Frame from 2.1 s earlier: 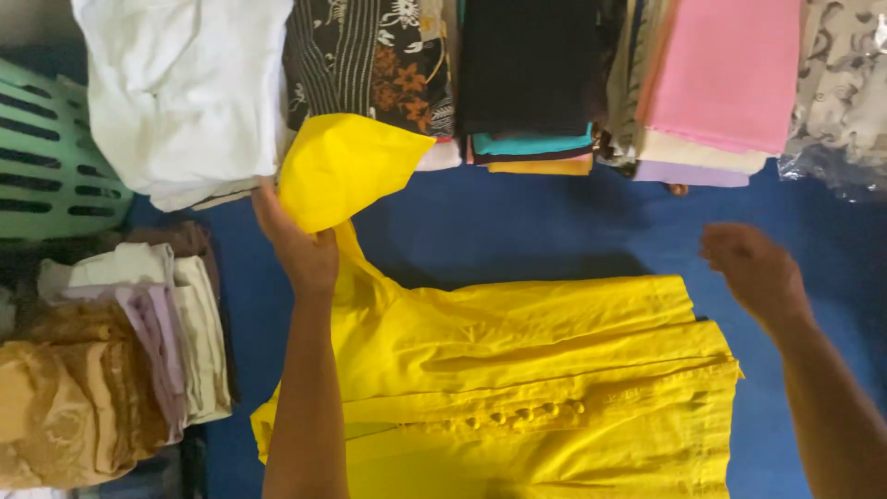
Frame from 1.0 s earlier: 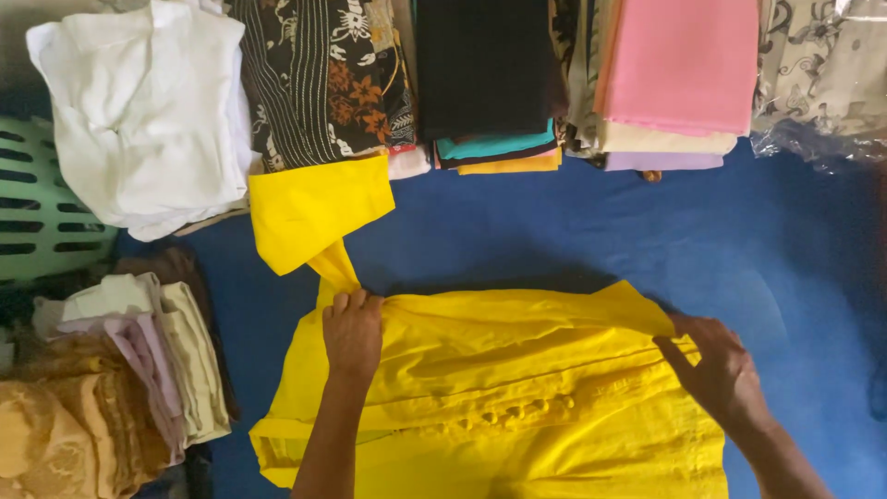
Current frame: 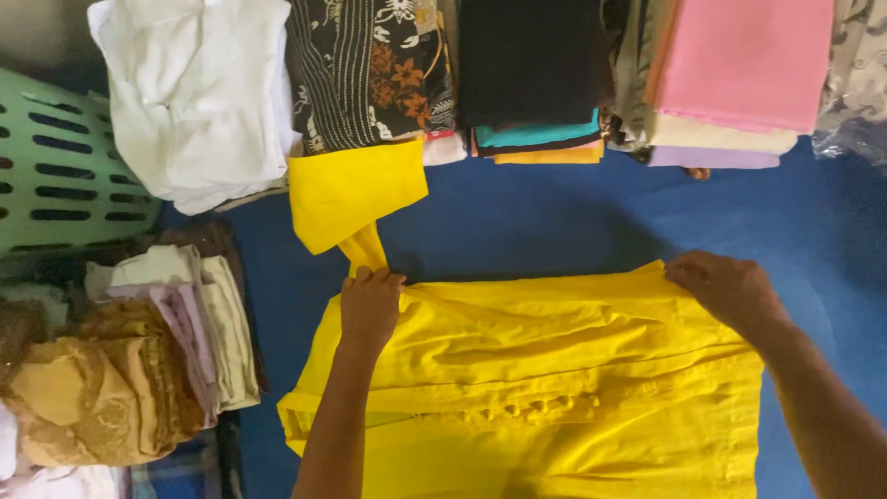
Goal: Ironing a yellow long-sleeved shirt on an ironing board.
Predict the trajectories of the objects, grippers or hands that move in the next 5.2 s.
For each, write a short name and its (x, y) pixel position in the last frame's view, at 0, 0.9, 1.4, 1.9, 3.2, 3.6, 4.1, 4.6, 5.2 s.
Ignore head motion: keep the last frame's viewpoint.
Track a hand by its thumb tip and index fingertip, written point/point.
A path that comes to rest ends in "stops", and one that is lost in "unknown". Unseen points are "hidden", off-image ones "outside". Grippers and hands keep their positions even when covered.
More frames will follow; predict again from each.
yellow long-sleeved shirt: (516, 394) (517, 398) (510, 393) (523, 386) (509, 370) (508, 344) (496, 364) (476, 351) (469, 357)
left hand: (399, 289)/(401, 277) (390, 283)/(392, 279) (395, 276)/(386, 258) (327, 497)/outside outside outside (524, 476)/(512, 463) (489, 484)/(465, 463) (483, 491)/(456, 471)
right hand: (674, 273)/(676, 263) (681, 225)/(682, 224) (665, 212)/(674, 208) unknown

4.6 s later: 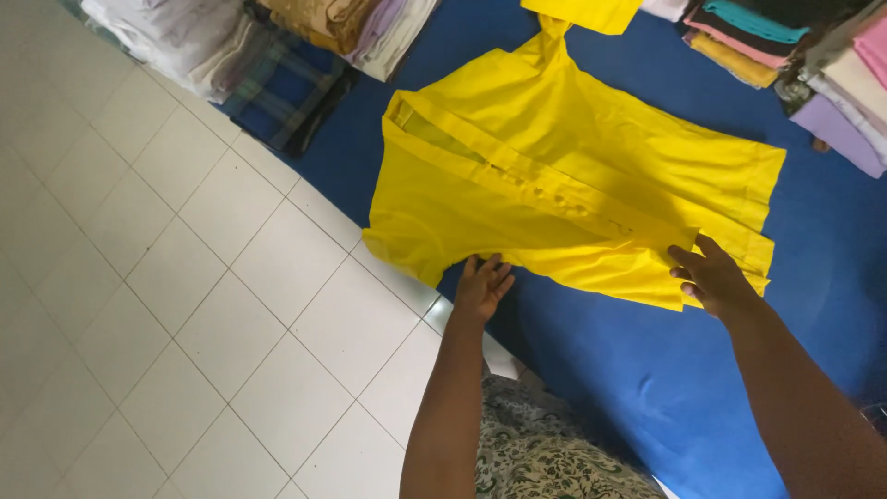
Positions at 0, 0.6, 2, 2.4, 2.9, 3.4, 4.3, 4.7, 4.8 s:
yellow long-sleeved shirt: (547, 194) (543, 188) (569, 208) (569, 204) (557, 203) (565, 206) stops
left hand: (492, 265)/(474, 255) (490, 257)/(468, 248) (627, 378)/(626, 375) (614, 378)/(613, 375) (619, 378)/(616, 377) (630, 377)/(627, 375) (552, 310)/(548, 311) stops
right hand: (680, 266)/(678, 245) (684, 269)/(695, 243) (673, 417)/(667, 405) (765, 294)/(773, 277) (759, 259)/(770, 257) (710, 355)/(713, 349) (653, 388)/(647, 389) (672, 364)/(676, 373) (676, 301)/(678, 302)

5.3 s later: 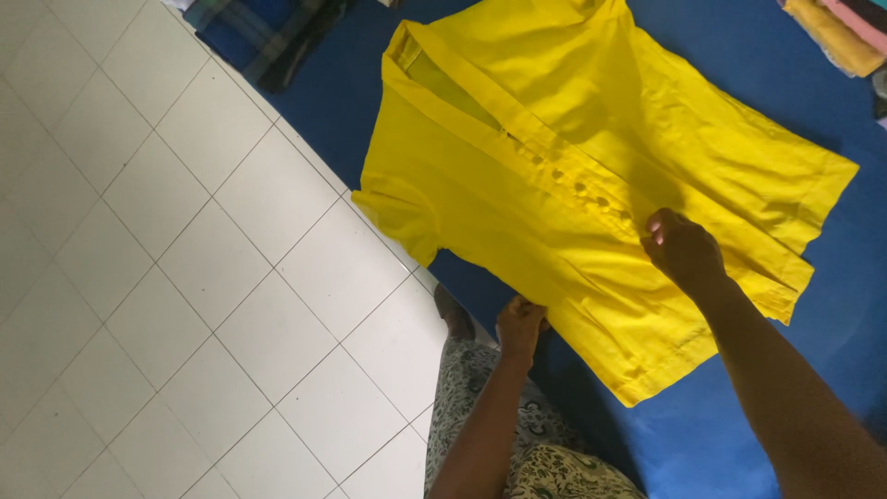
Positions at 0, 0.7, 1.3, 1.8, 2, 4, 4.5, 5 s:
yellow long-sleeved shirt: (585, 187) (601, 181) (580, 175) (598, 189) (597, 189) (624, 195) (596, 187) (595, 189)
corded clothes iron: hidden hidden hidden hidden hidden hidden (653, 395) (586, 303)
left hand: (544, 299)/(540, 304) (543, 299)/(541, 303) (538, 289)/(530, 298) (532, 287)/(530, 289) (488, 257)/(484, 256) (557, 297)/(549, 304) (530, 297)/(528, 300) (535, 301)/(529, 303)
right hand: (646, 238)/(655, 230) (676, 210)/(688, 208) (581, 181)/(591, 184) (578, 308)/(580, 293) (585, 379)/(595, 359) unknown

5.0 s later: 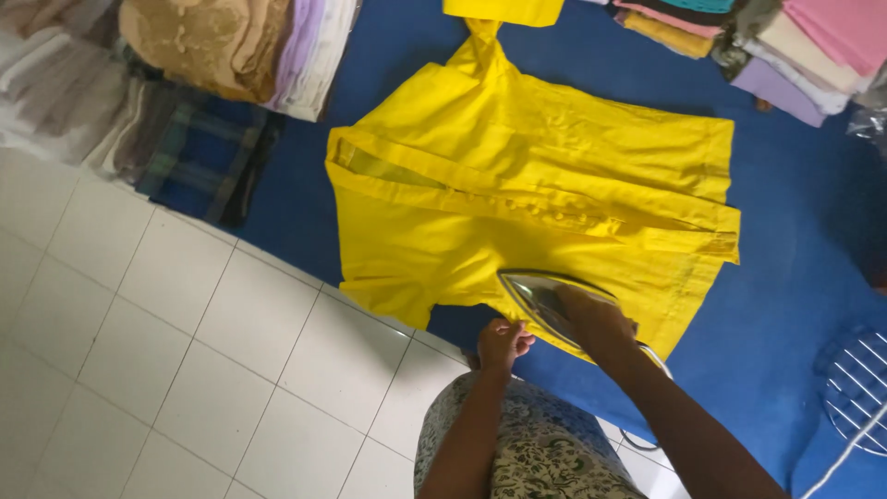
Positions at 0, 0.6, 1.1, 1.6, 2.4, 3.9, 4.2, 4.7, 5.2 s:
corded clothes iron: (561, 309) (703, 286) (581, 267) (564, 264) (616, 359) (560, 307) (584, 294) (511, 265) (441, 233)
left hand: (524, 322)/(519, 326) (522, 322)/(518, 326) (524, 327)/(519, 329) (524, 329)/(520, 332) (503, 311)/(498, 308) (375, 264)/(368, 260) (361, 207)/(335, 202) (353, 192)/(348, 194) (356, 193)/(354, 199)
right hand: (557, 314)/(562, 296) (705, 283)/(706, 260) (571, 272)/(587, 252) (565, 268)/(571, 245) (610, 375)/(619, 354) (549, 311)/(564, 293) (579, 300)/(605, 288) (509, 275)/(529, 262) (439, 237)/(457, 223)

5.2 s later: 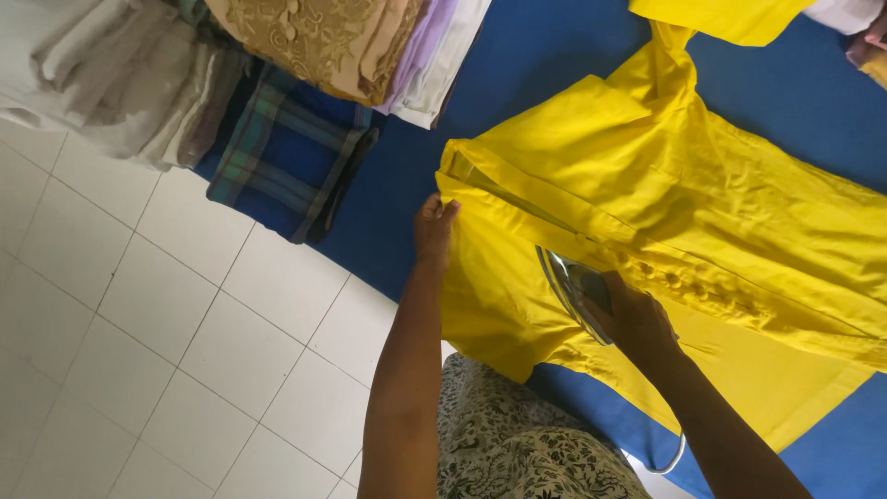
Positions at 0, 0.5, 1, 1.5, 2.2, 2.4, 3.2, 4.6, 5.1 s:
yellow long-sleeved shirt: (665, 270) (666, 269) (658, 268) (678, 284) (684, 284) (684, 287) (694, 292) (653, 260) (673, 276)
corded clothes iron: (582, 294) (496, 255) (595, 297) (700, 356) (677, 384) (655, 383) (691, 364) (505, 261) (578, 292)
left hand: (458, 202)/(452, 208) (466, 274)/(454, 270) (453, 289)/(449, 288) (565, 378)/(568, 365) (532, 368)/(539, 353) (531, 369)/(538, 357) (489, 326)/(463, 306) (463, 299)/(457, 303) (456, 300)/(450, 302)
right hand: (582, 302)/(602, 284) (497, 262)/(517, 243) (601, 305)/(618, 286) (710, 374)/(727, 354) (690, 410)/(677, 376) (662, 410)/(646, 374) (694, 378)/(720, 360) (500, 259)/(522, 238) (578, 293)/(593, 272)

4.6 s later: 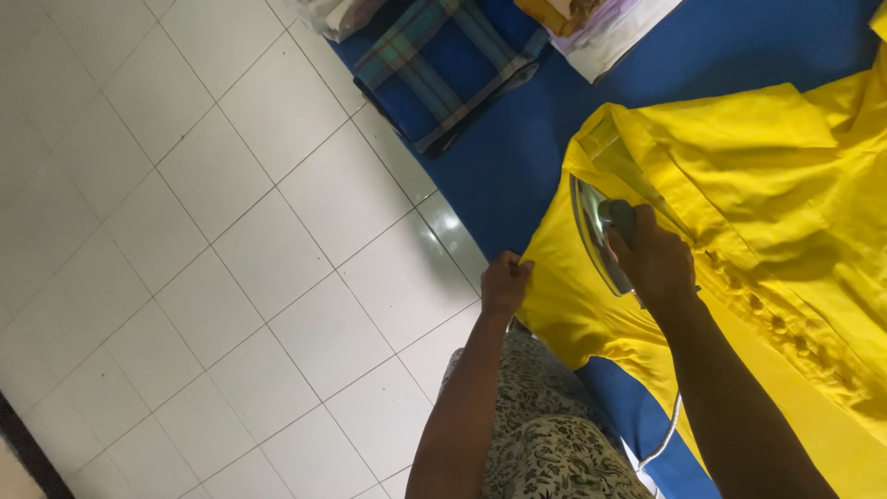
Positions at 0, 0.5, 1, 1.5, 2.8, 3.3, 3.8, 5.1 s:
yellow long-sleeved shirt: (755, 291) (755, 312) (772, 335) (764, 331) (741, 308) stops
corded clothes iron: (610, 236) (667, 295) (754, 463) (678, 405) (668, 361) (792, 449) (727, 363) outside
left hand: (532, 264)/(521, 266) (521, 262)/(511, 263) (602, 378)/(610, 363) (590, 367)/(596, 360) (616, 376)/(613, 379) (604, 295)/(607, 260) (578, 257)/(550, 207) (698, 471)/(743, 457)
right hand: (608, 232)/(637, 219) (669, 296)/(691, 281) (759, 480)/(765, 460) (672, 434)/(674, 399) (669, 385)/(664, 350) (789, 453)/(812, 447) (715, 375)/(723, 361) outside

